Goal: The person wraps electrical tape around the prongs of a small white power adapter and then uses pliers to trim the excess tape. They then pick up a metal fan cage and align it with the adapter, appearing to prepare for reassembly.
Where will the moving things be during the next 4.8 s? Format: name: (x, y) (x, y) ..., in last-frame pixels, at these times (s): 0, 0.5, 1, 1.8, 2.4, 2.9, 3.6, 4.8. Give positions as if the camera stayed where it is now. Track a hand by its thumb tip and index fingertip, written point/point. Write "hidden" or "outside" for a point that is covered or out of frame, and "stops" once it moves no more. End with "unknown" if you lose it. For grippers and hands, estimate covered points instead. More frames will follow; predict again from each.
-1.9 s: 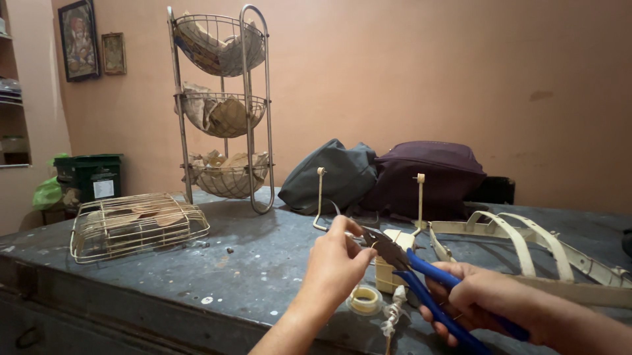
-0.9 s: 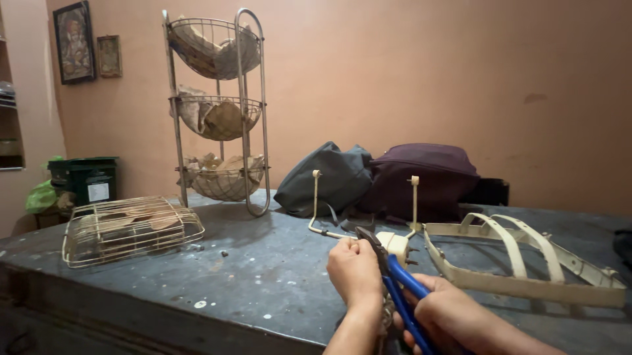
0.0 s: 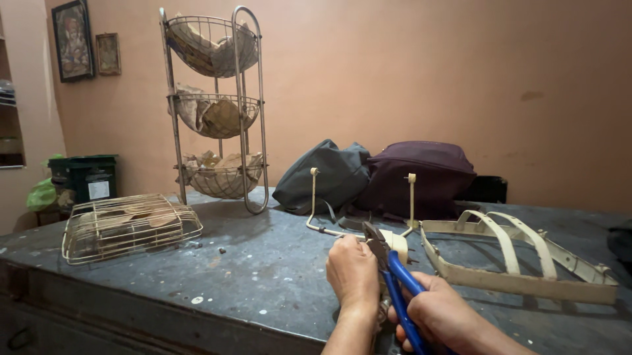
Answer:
blue-handled pliers: (396, 276) (396, 277) (397, 281) (464, 272) (529, 326) (520, 327) stops
small yellow spool: (356, 298) (356, 298) (356, 298) (356, 298) (356, 298) (354, 301) (335, 240) (499, 210)
left hand: (361, 242)/(359, 249) (365, 244)/(362, 249) (358, 246)/(360, 252) (353, 244)/(349, 260) (344, 237)/(341, 233) (352, 292)/(327, 282) (335, 261)/(325, 229) (462, 233)/(448, 222)
right hand: (411, 313)/(391, 285) (411, 314)/(394, 296) (411, 314)/(393, 296) (470, 299)/(462, 288) outside/(557, 330) (546, 349)/(544, 337) (384, 237)/(390, 236) (466, 204)/(459, 209)

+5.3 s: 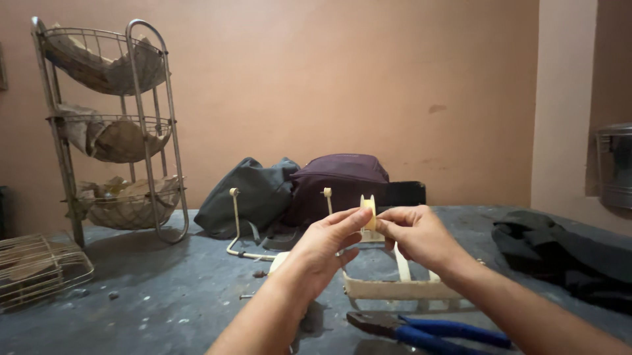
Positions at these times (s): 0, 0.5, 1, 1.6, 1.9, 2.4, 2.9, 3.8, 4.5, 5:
small yellow spool: (367, 213) (437, 210) (545, 284) (566, 302) stops
cream fan motor with cord: (281, 266) (281, 266) (281, 266) (281, 266) (292, 284) (290, 285) (282, 285) (281, 278) stops
cream metal fan frame: (407, 268) (407, 268) (407, 268) (407, 268) (407, 268) (407, 268) (407, 268) (413, 263) (409, 179) (379, 167)
left hand: (362, 213)/(370, 213) (432, 230)/(426, 191) (433, 281)/(423, 247) (346, 253)/(338, 238) (318, 250)/(308, 237) (294, 252)/(287, 273) (277, 252)/(278, 270) (319, 248)/(302, 239) (332, 203)/(306, 209) (282, 185)/(295, 189)
right hand: (374, 223)/(368, 229) (434, 200)/(423, 216) (531, 299)/(546, 277) (558, 301)/(544, 275) (388, 266)/(391, 248) (290, 307)/(290, 260) (294, 307)/(289, 254) (395, 250)/(417, 228) (444, 198)/(401, 195) (402, 190)/(369, 215)

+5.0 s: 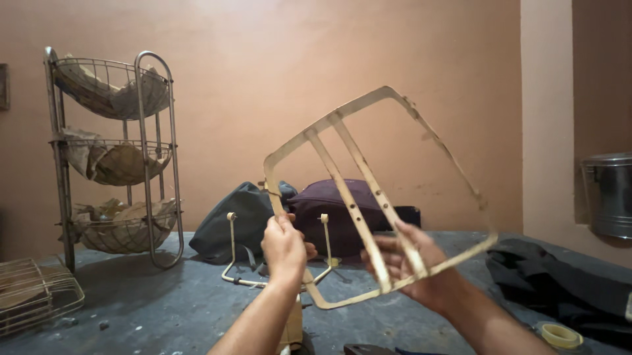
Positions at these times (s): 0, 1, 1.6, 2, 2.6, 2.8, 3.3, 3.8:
cream fan motor with cord: (292, 323) (292, 323) (290, 321) (280, 324) (200, 335) (196, 313) stops
cream metal fan frame: (377, 199) (391, 259) (391, 254) (382, 257) (323, 282) (323, 276) (385, 264) (393, 254)
cream U-shaped fan stand: (265, 285) (265, 285) (265, 285) (265, 285) (265, 285) (265, 285) (283, 284) (278, 283)
left hand: (281, 212)/(294, 216) (315, 234)/(315, 250) (317, 305)/(282, 290) (303, 330)/(279, 289) (231, 345)/(206, 305) (272, 299)/(249, 272) (288, 292)/(289, 282) (295, 290)/(295, 291)
right hand: (400, 220)/(367, 243) (450, 259)/(447, 255) (456, 269)/(454, 255) (446, 268)/(443, 252) (387, 284)/(384, 268) (386, 280)/(384, 264) (448, 273)/(446, 262) (457, 266)/(458, 253)

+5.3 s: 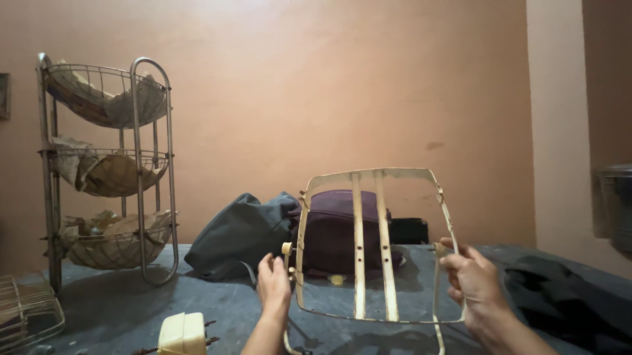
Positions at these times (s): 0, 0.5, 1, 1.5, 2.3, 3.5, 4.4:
cream metal fan frame: (375, 248) (381, 254) (382, 259) stops
cream U-shaped fan stand: (363, 340) (367, 335) (368, 346) (370, 348) (371, 349) (373, 351) (372, 354)
left hand: (277, 259)/(270, 256) (284, 253)/(297, 256) (287, 252)/(301, 256) (287, 252)/(300, 252) (312, 261)/(286, 243) (305, 261)/(287, 243) (303, 260)/(290, 245)
right hand: (444, 262)/(443, 243) (448, 268)/(445, 248) (451, 275)/(447, 255) (453, 275)/(449, 255) (453, 278)/(449, 256) (457, 283)/(449, 256) (452, 284)/(446, 255)

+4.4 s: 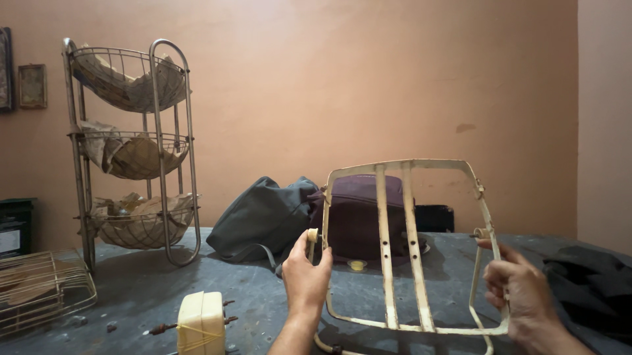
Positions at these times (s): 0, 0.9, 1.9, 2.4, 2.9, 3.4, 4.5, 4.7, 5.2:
cream metal fan frame: (407, 248) (388, 259) (388, 252) (379, 253) (375, 247) (371, 243) stops
cream U-shaped fan stand: (401, 345) (394, 347) (387, 326) (381, 321) (378, 313) (370, 313) (364, 325) stops
left hand: (327, 246)/(314, 231) (313, 248)/(308, 233) (312, 246)/(298, 235) (468, 282)/(442, 274) (461, 266)/(450, 269) (447, 255)/(443, 257) (435, 252)/(431, 246) (437, 252)/(434, 246) (454, 267)/(439, 244)
right hand: (488, 275)/(482, 244) (458, 276)/(457, 264) (456, 229)/(454, 217) (452, 233)/(452, 221) (469, 228)/(452, 220) (455, 233)/(444, 229) (446, 235)/(434, 232) (447, 235)/(436, 232) (431, 244)/(438, 228)

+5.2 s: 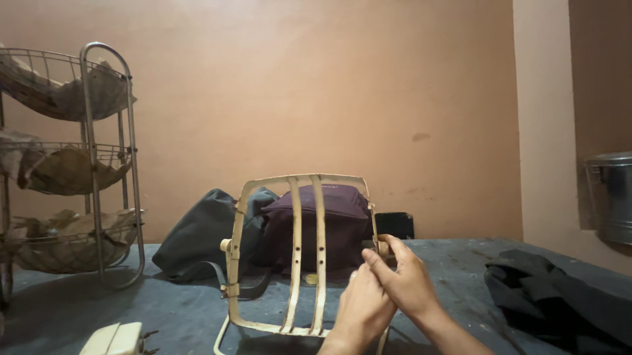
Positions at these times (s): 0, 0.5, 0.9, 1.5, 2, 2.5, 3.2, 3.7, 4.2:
cream metal fan frame: (305, 255) (303, 259) (311, 255) (342, 245) (346, 256) (350, 257) (340, 257) (376, 249) (376, 249)
cream U-shaped fan stand: (301, 345) (302, 349) outside outside outside outside stops
left hand: (392, 278)/(380, 255) (378, 281)/(373, 274) (246, 240)/(214, 236) (272, 250)/(259, 244) (278, 255)/(260, 242) (285, 251)/(260, 237) (295, 234)/(279, 239) (168, 239)/(174, 234) (34, 322)/(49, 316)
right hand: (371, 254)/(380, 238) (368, 257)/(377, 239) (369, 257)/(380, 239) (408, 252)/(417, 240) (407, 260)/(434, 231) (412, 247)/(422, 223) (361, 233)/(376, 235) (233, 228)/(255, 228) (67, 307)/(90, 296)

